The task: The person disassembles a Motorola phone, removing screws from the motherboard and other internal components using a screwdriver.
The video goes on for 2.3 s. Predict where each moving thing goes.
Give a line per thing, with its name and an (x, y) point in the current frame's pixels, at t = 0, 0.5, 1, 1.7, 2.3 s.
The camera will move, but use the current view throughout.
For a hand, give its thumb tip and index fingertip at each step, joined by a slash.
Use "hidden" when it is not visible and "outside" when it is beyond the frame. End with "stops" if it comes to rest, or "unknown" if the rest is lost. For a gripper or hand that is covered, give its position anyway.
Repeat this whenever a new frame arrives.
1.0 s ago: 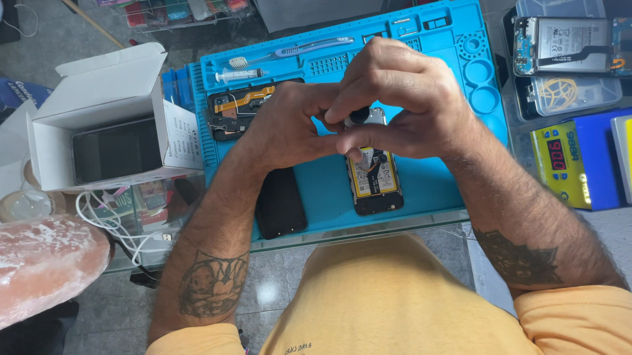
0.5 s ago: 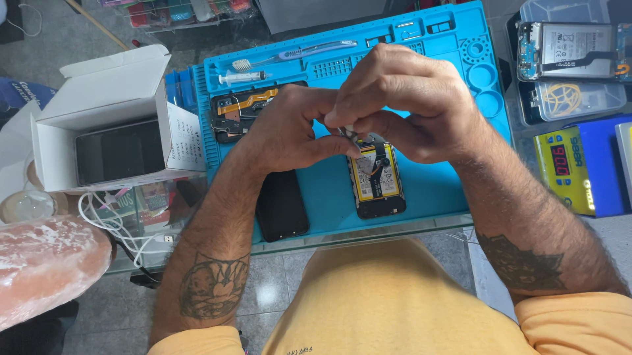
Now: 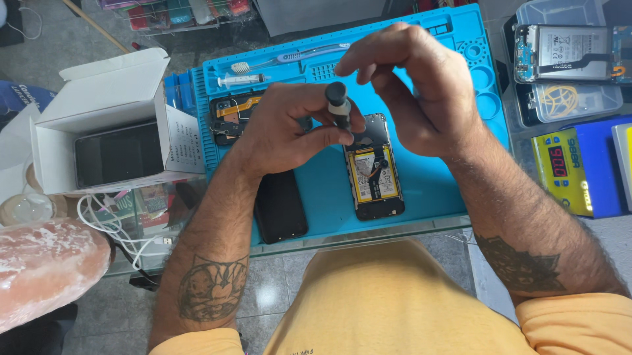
black and white precision screwdriver: (340, 110) (265, 56) (265, 57) (279, 59) (285, 60)
left hand: (355, 136)/(356, 124) (303, 72)/(305, 57) (307, 77)/(309, 60) (316, 81)/(314, 62) (319, 86)/(318, 66)
right hand: (375, 63)/(354, 64) (343, 94)/(346, 67) (336, 93)/(339, 86) (417, 51)/(420, 43) (408, 62)/(414, 53)

